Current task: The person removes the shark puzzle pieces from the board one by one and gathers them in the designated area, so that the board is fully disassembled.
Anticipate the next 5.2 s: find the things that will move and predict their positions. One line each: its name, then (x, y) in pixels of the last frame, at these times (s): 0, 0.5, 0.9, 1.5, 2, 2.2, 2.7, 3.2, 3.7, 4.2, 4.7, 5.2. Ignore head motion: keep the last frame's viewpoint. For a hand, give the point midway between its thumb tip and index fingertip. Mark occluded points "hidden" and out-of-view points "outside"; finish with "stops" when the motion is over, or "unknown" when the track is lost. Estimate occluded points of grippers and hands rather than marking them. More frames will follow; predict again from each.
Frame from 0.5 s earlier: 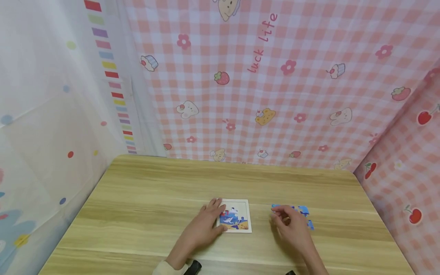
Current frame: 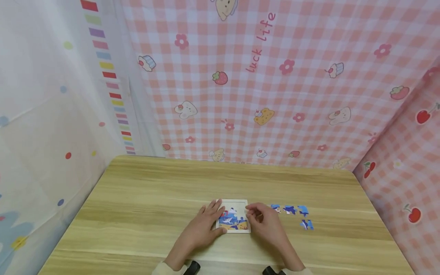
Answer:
white and light blue puzzle piece: (233, 215) (233, 215) (233, 215) (233, 215) (233, 215) (233, 215) (233, 214) (233, 214) (241, 214) (265, 216) (282, 218) (291, 222)
right hand: (245, 209) (233, 213) (232, 213) (233, 212) (233, 212) (233, 212) (232, 211) (233, 211) (242, 210) (263, 210) (281, 212) (289, 216)

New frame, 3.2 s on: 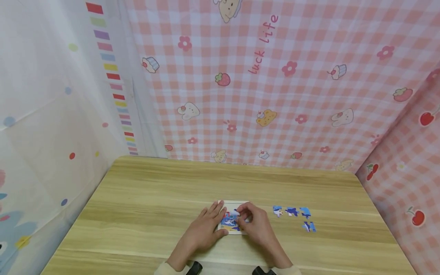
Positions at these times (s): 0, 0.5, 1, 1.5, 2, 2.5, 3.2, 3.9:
white and light blue puzzle piece: (235, 215) (243, 215) (267, 217) (284, 219) (293, 224) stops
right hand: (235, 212) (244, 211) (265, 211) (283, 213) (291, 217) (291, 218) (277, 214) (246, 212)

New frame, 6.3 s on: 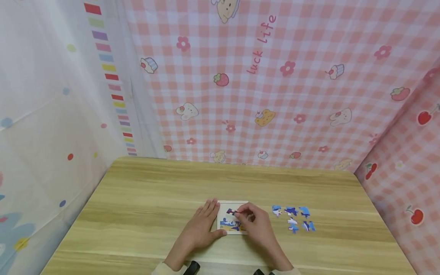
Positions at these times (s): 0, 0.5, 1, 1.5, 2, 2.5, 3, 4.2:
blue puzzle piece with red patch: (232, 212) (246, 216) (266, 218) (277, 222) (278, 222) (276, 223) hidden (279, 224)
right hand: (235, 210) (248, 214) (266, 214) (275, 217) (278, 217) (273, 215) (254, 215) (244, 221)

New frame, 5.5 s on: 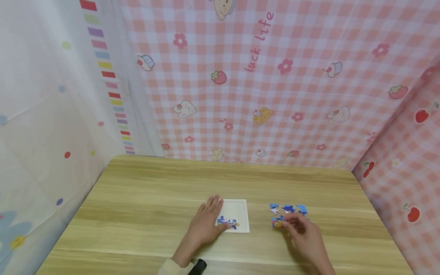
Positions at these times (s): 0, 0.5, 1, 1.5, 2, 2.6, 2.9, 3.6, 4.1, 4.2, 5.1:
orange and blue corner puzzle piece: (279, 222) (295, 229) (308, 238) stops
blue, white and sand puzzle piece: (233, 224) (233, 224) (233, 224) (233, 224) (233, 224) (233, 224) (233, 224) (231, 224) (231, 224) (231, 224) (243, 220)
right hand: (279, 218) (294, 223) (305, 229) (306, 231) (287, 222) (262, 214) (253, 214) (234, 217) (233, 219) (233, 219) (244, 218)

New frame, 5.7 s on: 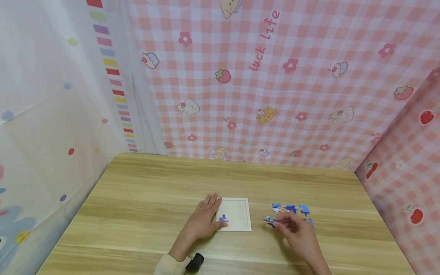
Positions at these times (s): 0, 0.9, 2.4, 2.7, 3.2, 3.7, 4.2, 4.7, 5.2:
blue, white and sand puzzle piece: (270, 222) (294, 238) hidden hidden (295, 240) stops
sand corner puzzle piece with blue tab: (223, 220) (223, 220) (223, 220) (223, 220) (223, 220) (224, 222) (224, 221) (224, 222) (232, 222)
right hand: (271, 218) (295, 231) (276, 223) (263, 220) (240, 215) (224, 218) (224, 218) (226, 218) (233, 218)

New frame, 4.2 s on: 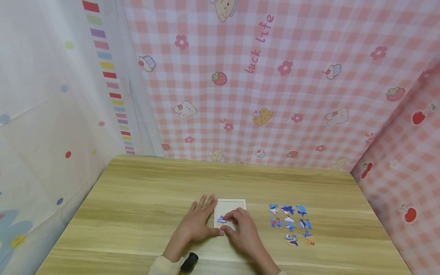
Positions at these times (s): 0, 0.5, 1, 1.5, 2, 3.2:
sand corner puzzle piece with blue tab: (221, 222) (222, 223) (230, 223) (242, 223) (254, 223) (275, 236)
right hand: (221, 219) (223, 219) (231, 219) (243, 218) (253, 218) (273, 231)

